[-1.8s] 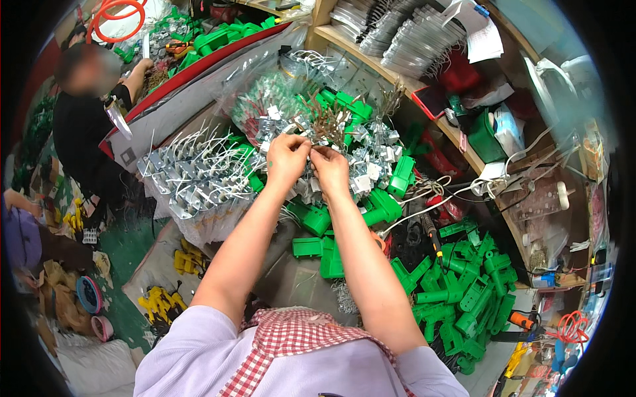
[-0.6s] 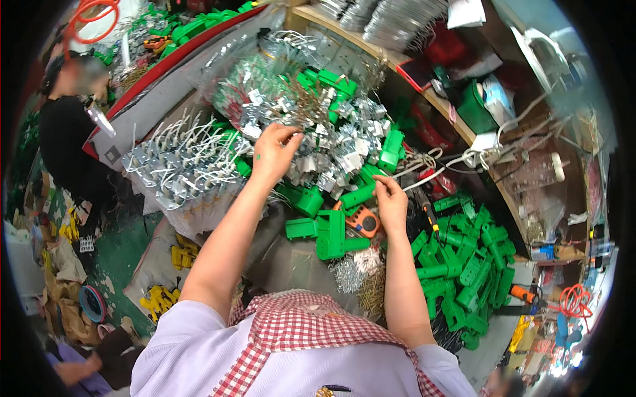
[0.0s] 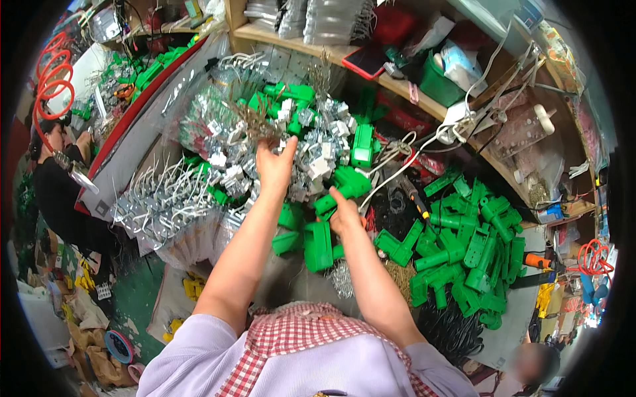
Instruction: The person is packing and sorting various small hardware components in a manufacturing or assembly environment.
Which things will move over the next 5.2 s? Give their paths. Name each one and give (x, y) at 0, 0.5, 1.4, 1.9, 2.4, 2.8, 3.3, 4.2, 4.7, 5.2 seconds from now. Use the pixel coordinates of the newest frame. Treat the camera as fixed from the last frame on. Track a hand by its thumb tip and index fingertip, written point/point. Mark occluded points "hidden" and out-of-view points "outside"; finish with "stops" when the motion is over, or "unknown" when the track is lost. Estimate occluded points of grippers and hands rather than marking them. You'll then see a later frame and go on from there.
bundle of wired metal and white components: (283, 154) (250, 159) (267, 163) (258, 169) (262, 186) (255, 172) (261, 177) (255, 174) (255, 180) (255, 182)
bundle of wired metal and white components: (328, 119) (328, 119) (315, 125) (211, 91) (182, 137) (174, 155) stops
green plastic housing: (346, 187) (376, 132) hidden hidden hidden hidden hidden hidden hidden hidden
green plastic housing: (319, 246) (319, 246) (319, 246) (319, 246) (319, 246) (319, 246) (319, 246) (365, 129) (282, 94) (267, 97)
left hand: (295, 138)/(275, 137) (255, 134)/(262, 151) (280, 152)/(271, 144) (273, 165)/(271, 163) (283, 172)/(272, 157) (273, 160)/(265, 153) (276, 180)/(261, 173) (270, 183)/(268, 177) (265, 184)/(264, 179) (273, 188)/(266, 188)
right hand: (333, 187)/(329, 191) (369, 153)/(375, 148) (319, 100)/(316, 103) (224, 51)/(223, 51) (178, 94)/(179, 89) (369, 150)/(360, 143) (336, 264)/(331, 254) (354, 140)/(370, 139) (300, 121)/(303, 121) (363, 139)/(368, 138)

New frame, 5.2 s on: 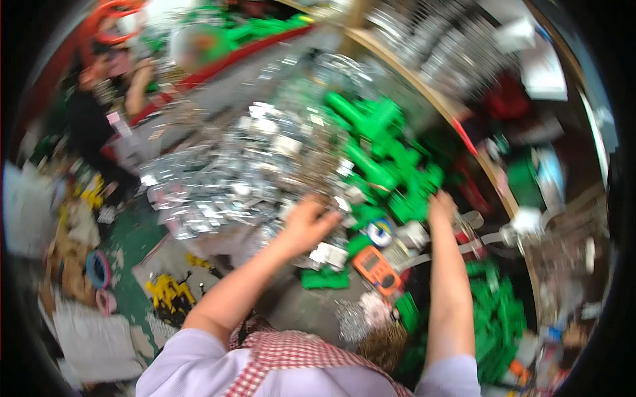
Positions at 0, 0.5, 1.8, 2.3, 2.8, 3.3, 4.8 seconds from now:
bundle of wired metal and white components: (320, 203) (324, 198) (319, 204) (326, 196) (327, 192) (328, 193) (326, 199)
green plastic housing: (409, 205) (418, 197) (399, 143) stops
green plastic housing: (355, 244) (355, 244) (355, 244) (351, 250) (393, 249) hidden hidden
green plastic half shell: hidden hidden (412, 183) (413, 224) (413, 222) (413, 220) hidden
green plastic half shell: (325, 279) (325, 279) (325, 279) (325, 279) (325, 279) (325, 279) (408, 267)
left hand: (336, 218)/(327, 213) (344, 215)/(335, 210) (331, 219)/(330, 210) (334, 201)/(333, 202) (332, 195)/(330, 201) (335, 200)/(333, 205) (337, 205)/(330, 209)
right hand: (432, 196)/(435, 197) (434, 205)/(432, 189) (433, 191)/(426, 170) (362, 254)/(358, 236) (423, 245)/(414, 232) (401, 235)/(409, 221) (409, 295)/(422, 251)

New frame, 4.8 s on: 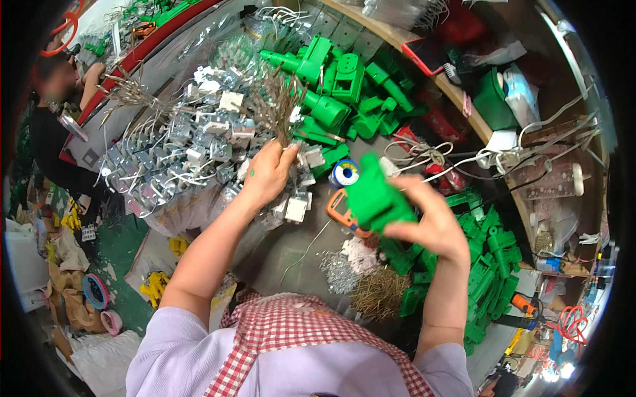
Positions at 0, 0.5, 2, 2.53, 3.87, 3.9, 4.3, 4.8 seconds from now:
bundle of wired metal and white components: (281, 147) (292, 155) (308, 171) (307, 175) stops
left hand: (293, 150)/(287, 156) (304, 164)/(289, 169) (319, 169)/(313, 160) (317, 161)/(315, 155) (315, 166)/(312, 162) stops
right hand: (386, 231)/(390, 181) (392, 88)/(396, 89) (329, 177)/(329, 169) (331, 169)/(326, 169) (330, 173)/(324, 177) (331, 174)/(324, 177) (326, 168)/(324, 168) (330, 174)/(334, 163)

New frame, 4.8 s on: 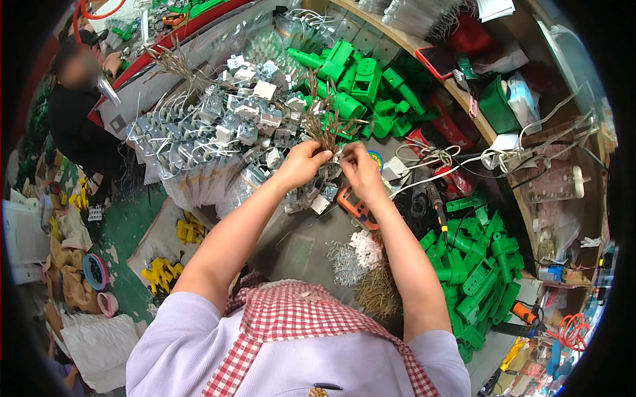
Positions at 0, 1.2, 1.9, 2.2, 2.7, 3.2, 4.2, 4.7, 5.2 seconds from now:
blue solder spool: (374, 160) hidden hidden (364, 163) (359, 161) (349, 160) (349, 168) (367, 164) (350, 163)
length of solder wire: (298, 236) (298, 236) (298, 236) (298, 236) (306, 229) (266, 248) (264, 261) (265, 262) (237, 270)
left hand: (329, 153)/(325, 150) (318, 70)/(309, 74) (309, 151)/(313, 118) (273, 250)/(270, 238) (292, 240)/(288, 236) (236, 277)/(238, 271) (233, 292)/(229, 289) (193, 326)/(192, 321) (262, 302)/(258, 309)
right hand: (342, 162)/(346, 152) (365, 133)/(352, 141) (362, 167)/(353, 159) (361, 169)/(370, 149) (369, 169)/(363, 162) (359, 168)/(351, 163) (364, 172)/(355, 168) (380, 172)/(375, 169) (279, 273)/(274, 279)

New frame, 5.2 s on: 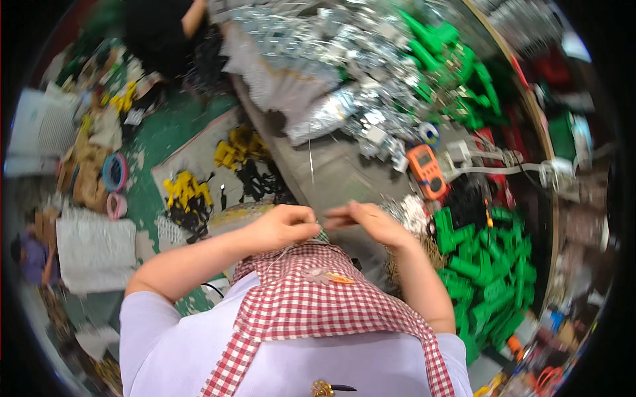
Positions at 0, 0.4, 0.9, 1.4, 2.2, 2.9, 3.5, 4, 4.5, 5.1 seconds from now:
left hand: (317, 230)/(308, 237) (393, 229)/(413, 208) (381, 172)/(376, 169) (389, 186)/(414, 189) (286, 394)/(284, 392) (176, 369)/(173, 365) (100, 294)/(99, 288) (73, 253)/(71, 246) (79, 246)/(79, 247) (76, 233)/(72, 235)
right hand: (345, 206)/(333, 213) (415, 229)/(408, 229) (452, 295)/(451, 294) (308, 331)/(308, 328) (221, 298)/(224, 292) (169, 325)/(170, 321) (120, 237)/(123, 235) (131, 218)/(134, 217) (104, 178)/(107, 178) (113, 167)/(116, 166)

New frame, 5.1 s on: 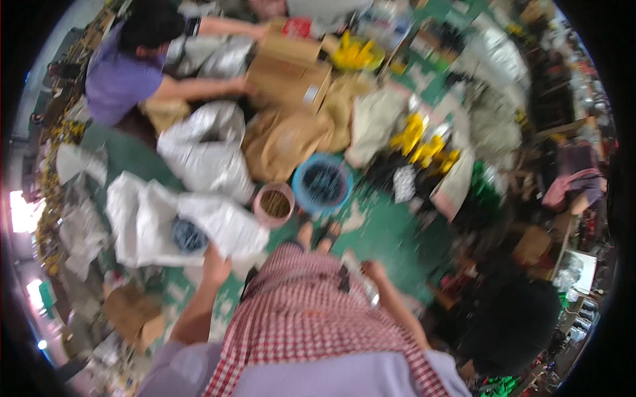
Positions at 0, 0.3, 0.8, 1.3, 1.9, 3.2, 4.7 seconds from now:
white woven sack: (204, 228) (191, 232) stops
left hand: (229, 259)/(213, 238) (260, 222)/(251, 197) (262, 224)/(259, 216) (289, 243)/(285, 240) (319, 280)/(314, 283) (302, 323)/(300, 320) (246, 226)/(246, 224)
right hand: (361, 267)/(361, 265) (361, 243)/(361, 242) (357, 229)/(360, 227) (389, 211)/(388, 215) (351, 188)/(350, 189) (311, 248)/(314, 245) (334, 216)/(337, 218)

